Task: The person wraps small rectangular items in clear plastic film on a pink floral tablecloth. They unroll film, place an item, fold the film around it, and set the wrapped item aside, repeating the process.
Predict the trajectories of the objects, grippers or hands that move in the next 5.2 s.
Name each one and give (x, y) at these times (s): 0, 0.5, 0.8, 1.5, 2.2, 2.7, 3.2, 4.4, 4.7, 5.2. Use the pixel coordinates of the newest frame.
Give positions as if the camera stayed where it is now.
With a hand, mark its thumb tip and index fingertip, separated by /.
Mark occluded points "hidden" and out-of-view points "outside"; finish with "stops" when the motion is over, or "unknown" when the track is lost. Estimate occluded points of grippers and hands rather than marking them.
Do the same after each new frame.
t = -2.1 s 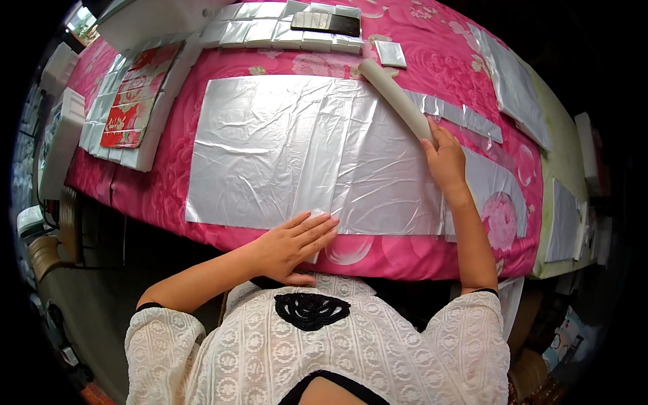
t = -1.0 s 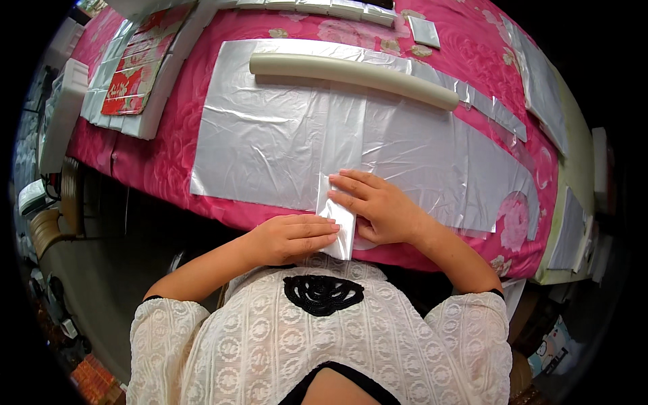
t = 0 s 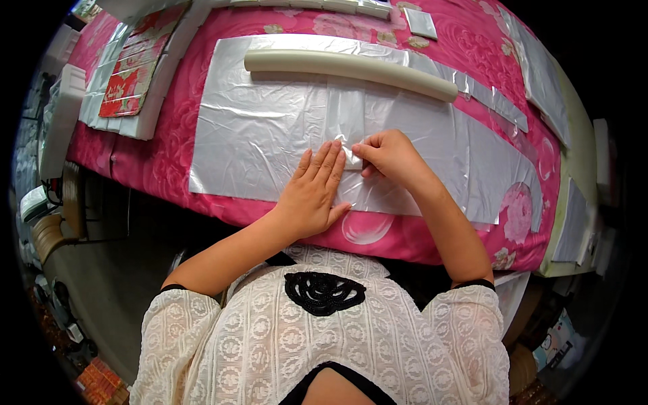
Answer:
cream plastic pipe: (356, 67) (356, 67) (356, 67) (356, 67) (356, 67) (356, 67) (356, 67) (356, 67) (358, 72) (398, 130)
folded translucent plastic bag: (347, 137) (343, 140) (347, 140) (337, 156) (338, 144) (346, 149) hidden (425, 29) (433, 26) (433, 26)
left hand: (347, 204)/(340, 152) (333, 181)/(336, 153) (327, 174)/(330, 165) (321, 180)/(315, 151) (354, 183)/(347, 135) (364, 194)/(335, 126) (269, 242)/(280, 242) outside (401, 298)/(436, 248) (401, 197)/(409, 150)
right hand: (354, 148)/(358, 158) (354, 162)/(347, 131) (368, 151)/(354, 132) (358, 163)/(359, 165) (351, 146)/(362, 164) (362, 161)/(370, 160) (273, 196)/(280, 150) (434, 30)/(445, 28) (423, 90)/(420, 75) (454, 173)/(460, 148)

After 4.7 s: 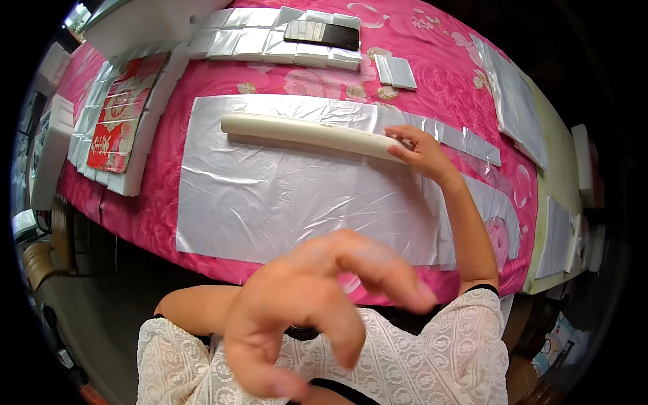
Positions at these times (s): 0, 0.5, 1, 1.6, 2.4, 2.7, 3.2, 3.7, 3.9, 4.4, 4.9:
cream plastic pipe: (324, 136) (360, 191) (393, 214) (389, 214) (401, 215) (397, 216) (405, 219) stops
translucent plastic bag with handles: (324, 182) (324, 182) (399, 191) (355, 188) (351, 186) (352, 183) (353, 177) (356, 173) (367, 172) (345, 170) (337, 160)
left hand: (333, 375)/(366, 339) (372, 248)/(377, 204) (393, 270)/(403, 233) (293, 210)/(295, 210) (258, 161)/(270, 141) (382, 218)/(389, 182) (379, 222)/(382, 184) unknown
right hand: (390, 142)/(387, 126) (424, 216)/(430, 191) (503, 210)/(506, 210) (363, 300)/(385, 287) (388, 303)/(397, 300) (387, 303)/(399, 302) (402, 149)/(395, 159) (501, 124)/(496, 116) (520, 135)/(517, 125) (385, 125)/(368, 90) (306, 243)/(302, 174)

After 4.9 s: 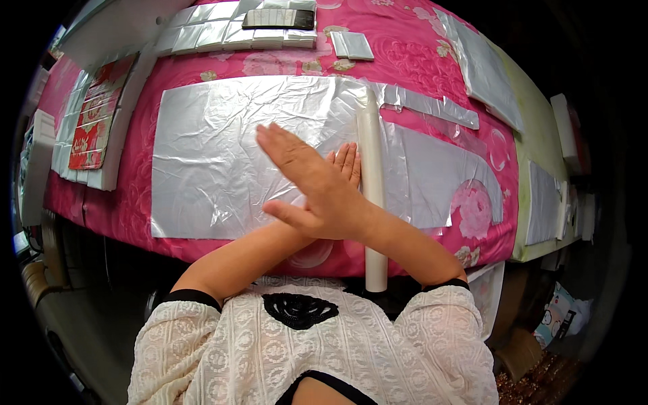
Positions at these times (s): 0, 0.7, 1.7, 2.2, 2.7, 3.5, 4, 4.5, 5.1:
cream plastic pipe: (373, 187) (262, 223) (167, 206) (207, 197) (238, 163) (242, 225) (240, 274) (295, 201) (285, 205)
translucent plastic bag with handles: (304, 132) (242, 201) (171, 184) (208, 165) (244, 135) (254, 202) (353, 145) (310, 165) (307, 160)
left hand: (358, 196)/(358, 156) (216, 272)/(219, 242) (159, 303)/(201, 271) (220, 280)/(236, 252) (229, 239)/(235, 223) (219, 284)/(238, 279) (198, 318)/(211, 308) (276, 226)/(285, 191) (305, 286)/(317, 240)
right hand: (269, 207)/(261, 138) (261, 277)/(226, 275) (146, 162)/(159, 139) (190, 162)/(195, 139) (213, 174)/(228, 162) (286, 131)/(289, 137) (406, 88)/(404, 91) (326, 97)/(325, 97) (321, 199)/(312, 170)

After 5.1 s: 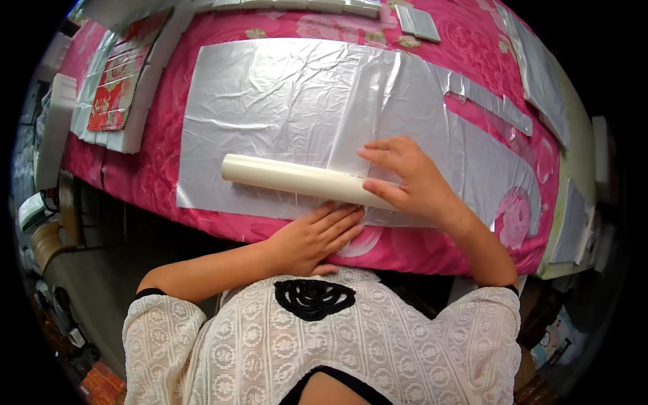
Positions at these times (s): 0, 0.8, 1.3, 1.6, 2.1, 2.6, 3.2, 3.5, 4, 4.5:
cream plastic pipe: (332, 185) (363, 61) (363, 73) stops
translucent plastic bag with handles: (356, 137) (349, 155) (351, 171) (349, 170) (358, 131) (358, 128) (350, 171) (349, 176) (345, 151) (356, 150)
left hand: (340, 273)/(359, 224) (329, 264)/(343, 242) (331, 250)/(341, 228) (320, 199)/(347, 170) (336, 157)/(328, 113) (346, 188)/(353, 149) (333, 227)/(354, 195) (328, 210)/(343, 181) (330, 161)/(309, 119) (364, 189)/(359, 131)
right hand: (372, 182)/(364, 150) (383, 104)/(369, 80) (359, 192)/(345, 175) (365, 185)/(353, 171) (367, 146)/(366, 157) (366, 159)/(367, 128) (367, 193)/(359, 182) (369, 191)/(363, 180) (358, 151)/(369, 164) (362, 147)/(368, 168)

